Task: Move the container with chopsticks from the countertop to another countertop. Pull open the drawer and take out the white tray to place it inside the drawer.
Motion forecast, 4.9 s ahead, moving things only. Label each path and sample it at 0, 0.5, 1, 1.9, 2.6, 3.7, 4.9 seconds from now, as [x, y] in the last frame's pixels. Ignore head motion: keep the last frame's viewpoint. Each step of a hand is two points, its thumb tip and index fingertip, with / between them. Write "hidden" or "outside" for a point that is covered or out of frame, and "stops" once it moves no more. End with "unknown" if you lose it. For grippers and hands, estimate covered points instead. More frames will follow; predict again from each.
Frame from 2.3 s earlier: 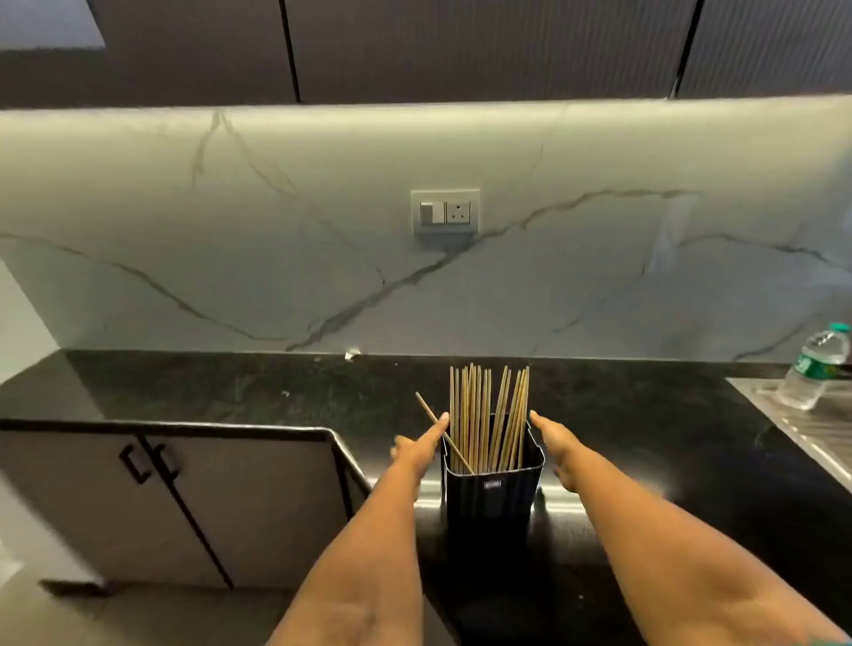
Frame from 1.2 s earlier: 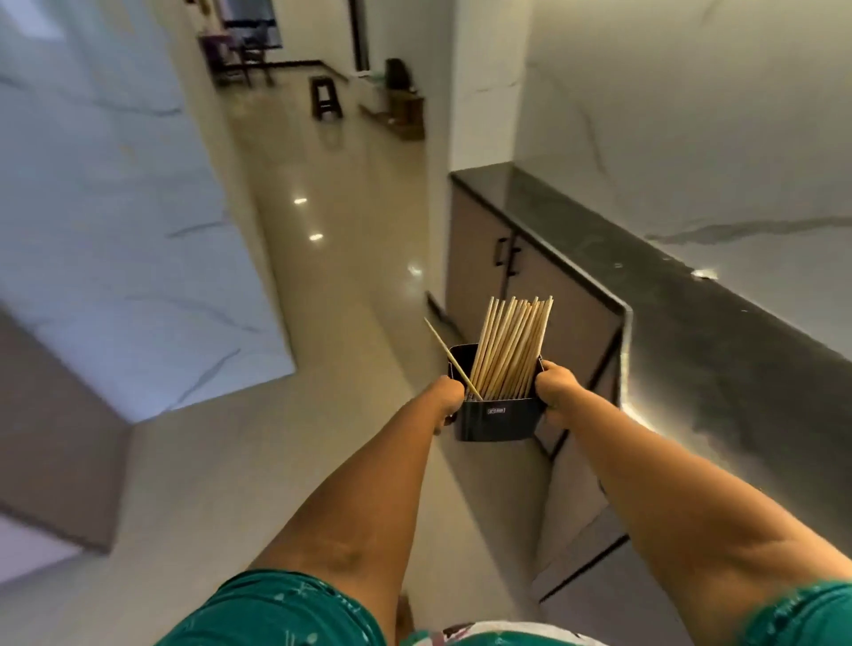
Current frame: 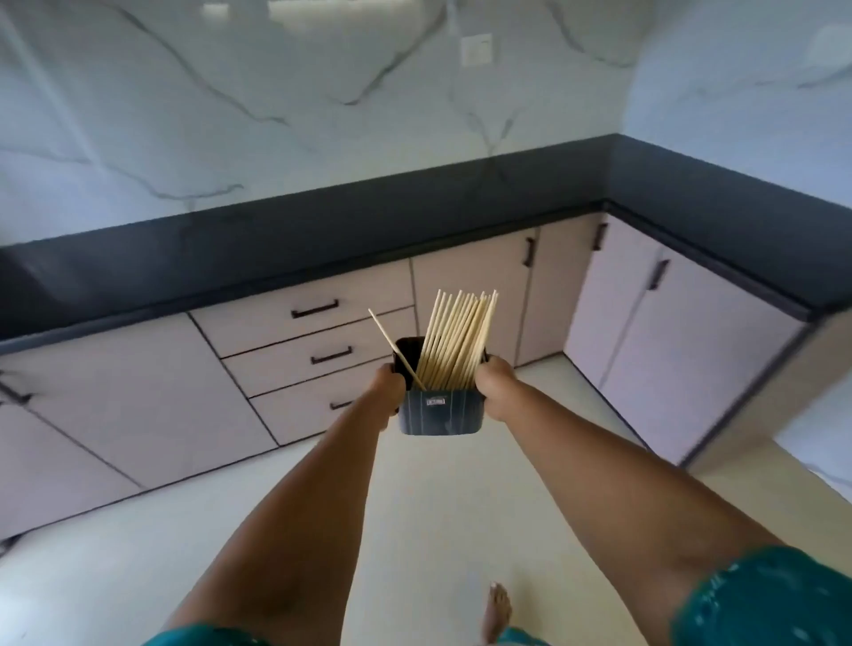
dark ribbed chopstick container: [439, 398] [322, 297] [284, 240] [278, 223] stops
kitchen drawer with black handle: [309, 308] [309, 308] [309, 308] [309, 308] [309, 308] [307, 325] [326, 363]
left hand: [400, 365]/[407, 379] [280, 284]/[281, 281] [245, 224]/[249, 224] [240, 206]/[247, 221] [293, 314]/[299, 301] [310, 373]/[317, 383] [315, 375]/[317, 382]
right hand: [470, 360]/[457, 364] [342, 263]/[339, 267] [303, 213]/[304, 214] [290, 201]/[313, 197] [316, 311]/[317, 297] [346, 372]/[341, 374] [331, 385]/[339, 391]

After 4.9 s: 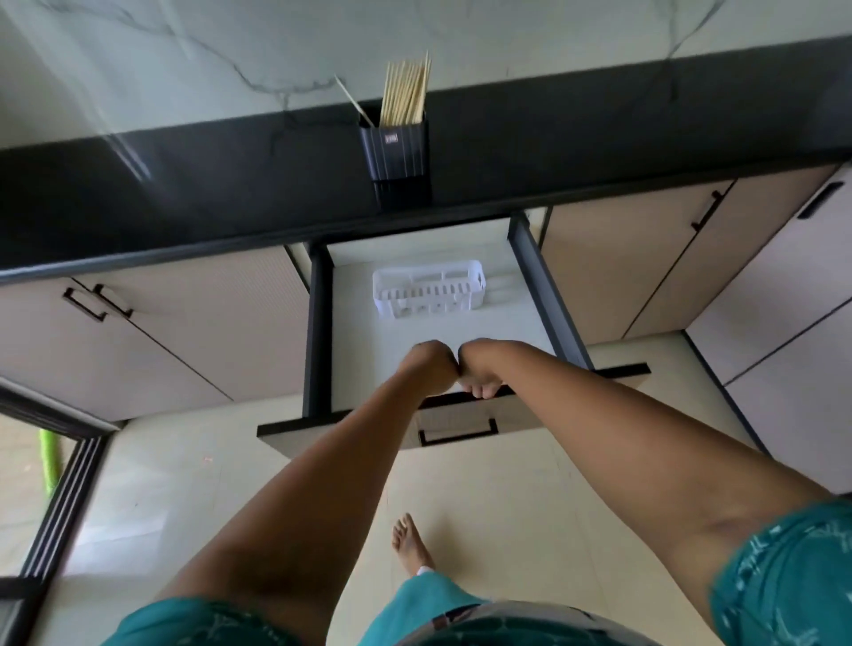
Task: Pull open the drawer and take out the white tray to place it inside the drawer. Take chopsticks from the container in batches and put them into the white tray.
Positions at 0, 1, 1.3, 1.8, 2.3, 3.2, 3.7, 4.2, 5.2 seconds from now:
white slotted plastic tray: [429, 289] [429, 289] [433, 304] [434, 311] [436, 312] [436, 312] [436, 312] [436, 312] [435, 319]
bunch of wooden chopsticks: hidden hidden hidden hidden hidden [432, 67] [376, 17] [409, 274] [430, 328]
left hand: [446, 369]/[444, 373] [385, 296]/[370, 288] [377, 317]/[374, 307] [383, 292]/[367, 281] [393, 84]/[388, 90] [404, 95]/[395, 93] unknown
right hand: [464, 384]/[470, 390] [479, 285]/[482, 282] [493, 300]/[485, 299] [488, 262]/[496, 254] [401, 98]/[410, 97] [429, 68]/[431, 79] [375, 49]/[379, 47] [455, 290]/[441, 282] [451, 317]/[444, 324]

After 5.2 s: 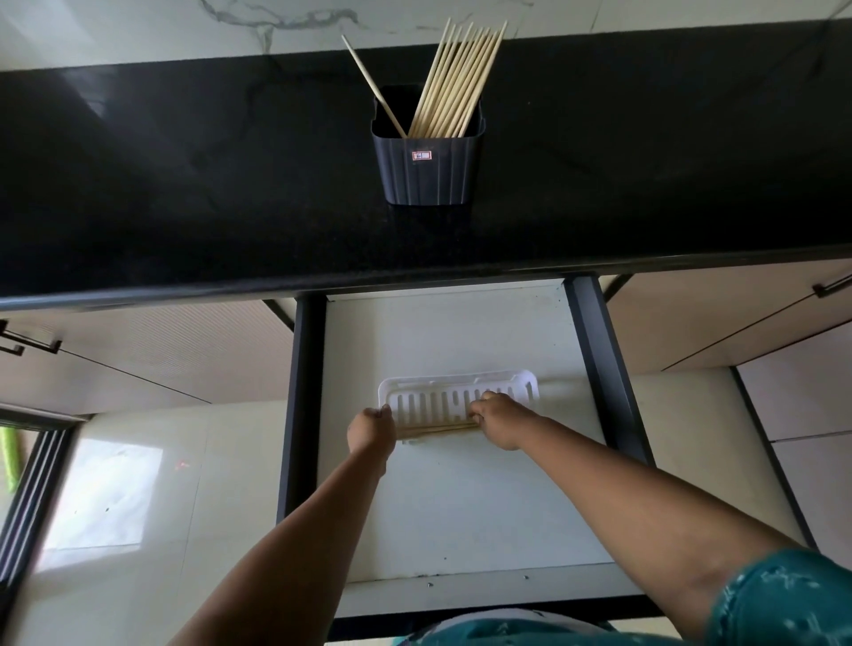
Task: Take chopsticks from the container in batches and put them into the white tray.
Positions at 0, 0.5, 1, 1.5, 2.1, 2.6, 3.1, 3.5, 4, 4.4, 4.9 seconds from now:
bunch of wooden chopsticks: hidden hidden hidden [488, 70] outside [426, 242] [473, 390] [454, 402] [449, 414] stops
left hand: [383, 408]/[391, 429] [434, 250]/[419, 242] [420, 62]/[406, 57] [427, 73]/[412, 58] [507, 42]/outside [434, 225]/[442, 212] [348, 363]/[364, 365] [382, 405]/[385, 417] [380, 405]/[385, 417] [382, 402]/[387, 408] [381, 403]/[388, 402]
right hand: [483, 414]/[470, 414] [438, 257]/[436, 260] [472, 69]/[502, 74] [480, 41]/[486, 57] outside [470, 284]/[463, 211] [506, 397]/[486, 380] [484, 392]/[469, 381] [493, 397]/[467, 383] [482, 395]/[479, 408] [480, 393]/[476, 401]

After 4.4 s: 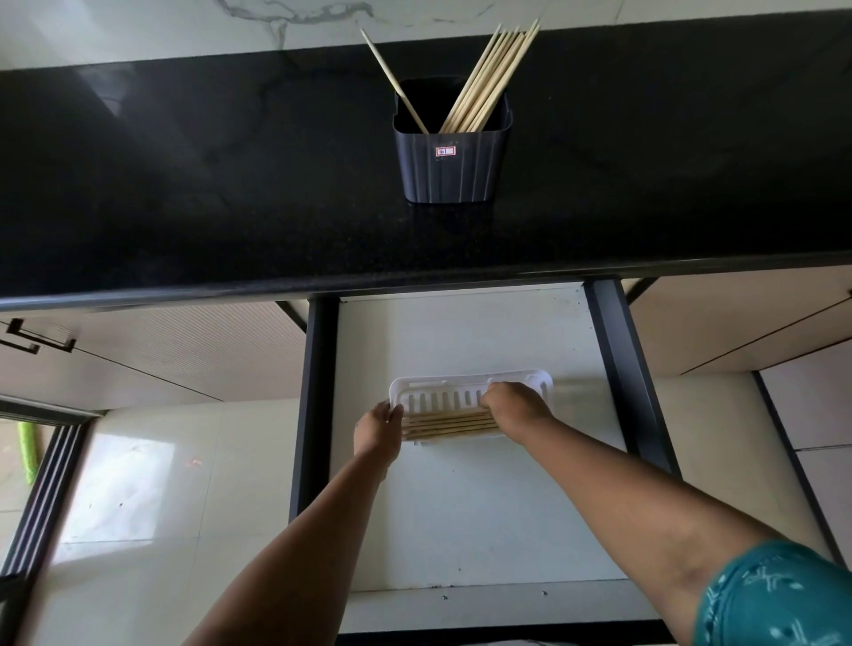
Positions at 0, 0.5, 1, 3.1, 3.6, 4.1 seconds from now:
bunch of wooden chopsticks: hidden hidden hidden [511, 13] [440, 172] [484, 386]
left hand: [395, 406]/[401, 413] [394, 407]/[401, 407] [393, 405]/[396, 408] [478, 67]/[452, 27] unknown
right hand: [499, 401]/[495, 414] [497, 399]/[492, 407] [510, 407]/[485, 407] outside [502, 199]/[503, 126] [532, 407]/[516, 395]

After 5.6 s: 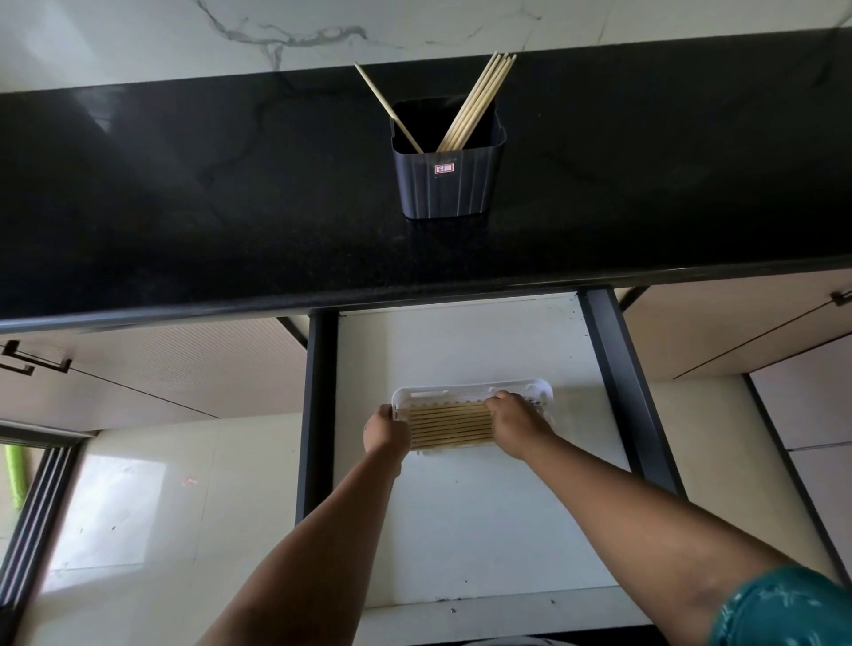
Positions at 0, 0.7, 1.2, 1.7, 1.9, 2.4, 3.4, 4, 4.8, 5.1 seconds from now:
bunch of wooden chopsticks: hidden hidden hidden hidden hidden hidden hidden [426, 85] [412, 61] [397, 19]
left hand: [393, 426]/[405, 419] [393, 422]/[403, 410] [394, 419]/[386, 391] [476, 451]/[443, 405] [474, 454]/[442, 399] [465, 448]/[440, 402] [420, 112]/[360, 91] [421, 89]/[417, 89] [415, 62]/[422, 69] outside
right hand: [505, 418]/[486, 408] [560, 399]/[541, 403] [550, 386]/[553, 384] [475, 440]/[499, 402] [478, 434]/[502, 394] [488, 410]/[503, 406] [480, 94]/[475, 94] [460, 101]/[443, 109] [425, 74]/[408, 80] [441, 78]/[446, 11]

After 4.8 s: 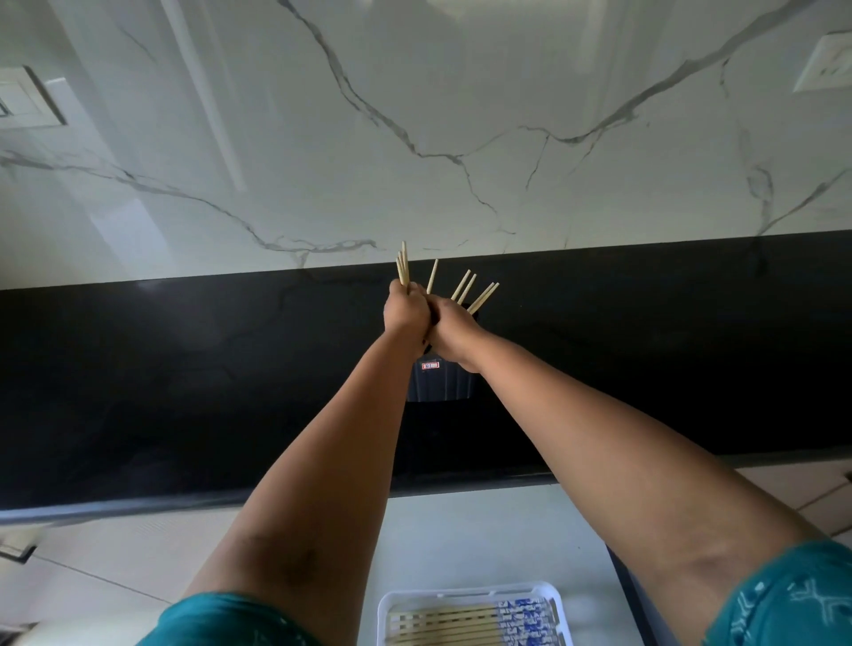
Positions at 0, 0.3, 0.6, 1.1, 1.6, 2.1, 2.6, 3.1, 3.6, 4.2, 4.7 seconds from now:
bunch of wooden chopsticks: [407, 286] [392, 275] [429, 396] [452, 587] [493, 622] [471, 635] outside outside [464, 644] [464, 639] [472, 637]
left hand: [409, 288]/[415, 290] [373, 255]/[381, 251] [392, 373]/[393, 367] [443, 580]/[450, 574] [367, 612]/[375, 611] outside outside [381, 640]/outside [380, 640]/outside [379, 641]/outside [378, 644]/outside
right hand: [417, 300]/[403, 301] [427, 314]/[431, 267] [530, 421]/[526, 399] [535, 612]/[522, 558] [538, 638]/[520, 618] [499, 634]/outside outside outside outside outside [586, 643]/outside

